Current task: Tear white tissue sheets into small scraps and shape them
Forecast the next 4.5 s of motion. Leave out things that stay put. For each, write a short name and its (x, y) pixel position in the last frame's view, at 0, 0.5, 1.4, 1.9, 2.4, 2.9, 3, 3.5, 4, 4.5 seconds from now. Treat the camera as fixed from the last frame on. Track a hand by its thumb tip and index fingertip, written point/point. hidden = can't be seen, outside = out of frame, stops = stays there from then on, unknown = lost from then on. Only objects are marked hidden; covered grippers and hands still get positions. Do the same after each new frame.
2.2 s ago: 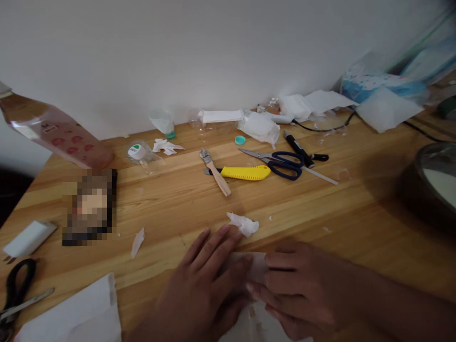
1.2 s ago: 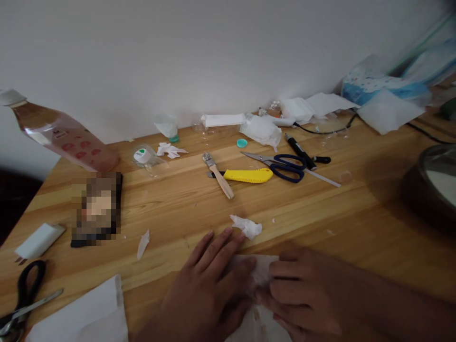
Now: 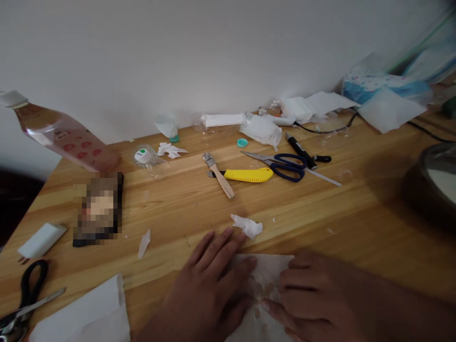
left hand: (237, 290)/(255, 263) (241, 307)/(255, 263) (242, 306)/(256, 261) (214, 283)/(240, 285) (238, 299)/(248, 262) (241, 304)/(249, 257) stops
right hand: (279, 320)/(277, 319) (274, 314)/(275, 312) (273, 308)/(254, 297) (280, 263)/(266, 268) (268, 277)/(253, 283) (265, 276)/(254, 285) (265, 276)/(254, 285) (265, 275)/(254, 286) (266, 278)/(257, 290) (265, 278)/(258, 291)

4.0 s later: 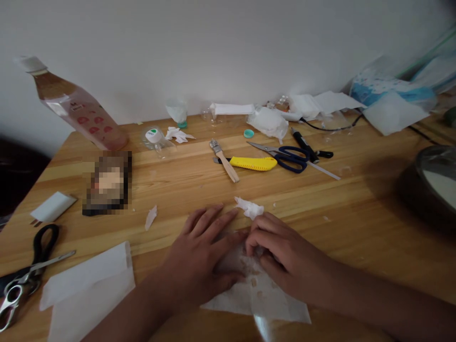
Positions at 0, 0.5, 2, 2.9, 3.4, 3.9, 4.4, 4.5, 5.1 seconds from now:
damp white tissue: (256, 279) (256, 279) (255, 278) (256, 279) (256, 278) (256, 278) (272, 277) stops
small white tissue scrap: hidden hidden hidden hidden (257, 255) (260, 249) (264, 239) (264, 239) (259, 239)
left hand: (239, 275)/(249, 234) (239, 275)/(249, 234) (235, 266)/(242, 244) (234, 265)/(244, 245) (236, 267)/(243, 245) (240, 270)/(248, 245) (228, 233)/(260, 238) (234, 236)/(261, 239) (257, 244)/(259, 243)
right hand: (263, 253)/(255, 261) (263, 252)/(256, 261) (262, 255)/(246, 261) (262, 262)/(257, 266) (264, 262)/(261, 265) (260, 246)/(262, 245) (259, 224)/(264, 233) (259, 224)/(264, 232) (259, 219)/(257, 223)

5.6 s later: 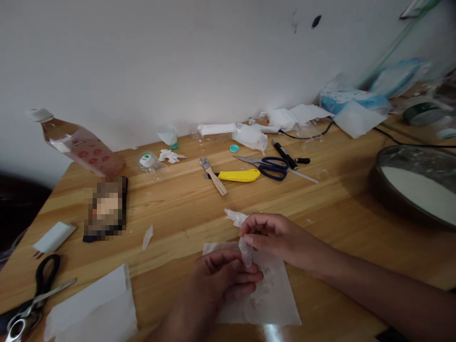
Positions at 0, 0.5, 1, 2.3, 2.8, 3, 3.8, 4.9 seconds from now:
small white tissue scrap: (246, 251) (246, 252) (246, 256) (249, 248) (169, 221) (166, 211) stops
left hand: (250, 259)/(251, 261) (252, 260)/(249, 265) (251, 258)/(247, 264) (244, 253)/(246, 259) (267, 307)/(277, 301) (266, 308)/(274, 299) (264, 310)/(276, 302) (202, 275)/(220, 260)
right hand: (242, 240)/(244, 239) (243, 240)/(243, 240) (242, 239)/(245, 244) (244, 234)/(248, 241) (162, 208)/(169, 213) (152, 206)/(161, 204) (139, 202)/(143, 192) (315, 236)/(306, 232)

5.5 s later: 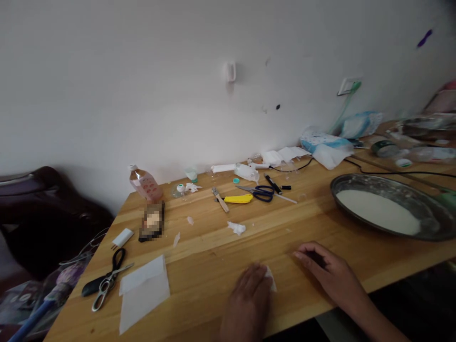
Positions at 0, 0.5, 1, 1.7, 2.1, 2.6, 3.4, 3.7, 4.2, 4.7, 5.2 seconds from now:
damp white tissue: (269, 278) (208, 250) (199, 227) (189, 203) (185, 207) stops
left hand: (267, 296)/(273, 280) (205, 256)/(213, 253) unknown
right hand: (296, 252)/(297, 255) (295, 253)/(296, 257) (294, 255)/(296, 261) (242, 259)/(239, 262) (235, 258)/(232, 261) (250, 255)/(243, 254) (243, 264)/(241, 262) (239, 265)/(238, 265) (248, 287)/(238, 288) (266, 264)/(260, 266) (266, 266)/(260, 269)

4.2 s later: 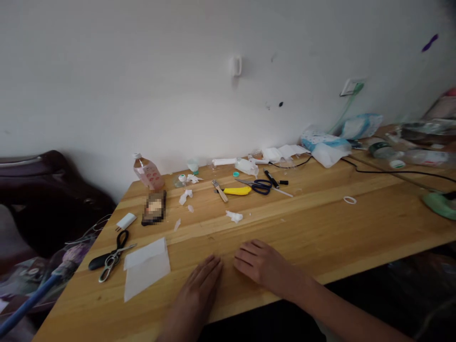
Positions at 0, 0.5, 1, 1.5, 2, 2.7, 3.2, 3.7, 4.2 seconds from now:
folded white tissue sheet: (147, 267) (147, 267) (147, 267) (147, 267) (146, 268) (159, 298) (161, 276) (162, 270) (160, 266)
left hand: (213, 283)/(225, 264) (203, 258)/(203, 252) (195, 256)/(191, 259) (114, 291)/(122, 287) (131, 247)/(126, 246) (165, 324)/(168, 313) (165, 278)/(168, 273) (162, 266)/(163, 248) (166, 262)/(165, 244)
right hand: (242, 266)/(233, 267) (259, 247)/(253, 249) (259, 249)/(253, 251) (260, 252)/(263, 259) stops

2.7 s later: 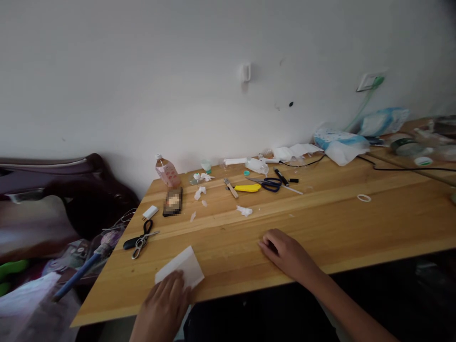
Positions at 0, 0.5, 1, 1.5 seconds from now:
folded white tissue sheet: (180, 272) (181, 257) (181, 253) (179, 250)
left hand: (185, 291)/(187, 285) (184, 257)/(186, 255) (181, 249)/(181, 235) (184, 246)/(183, 232)

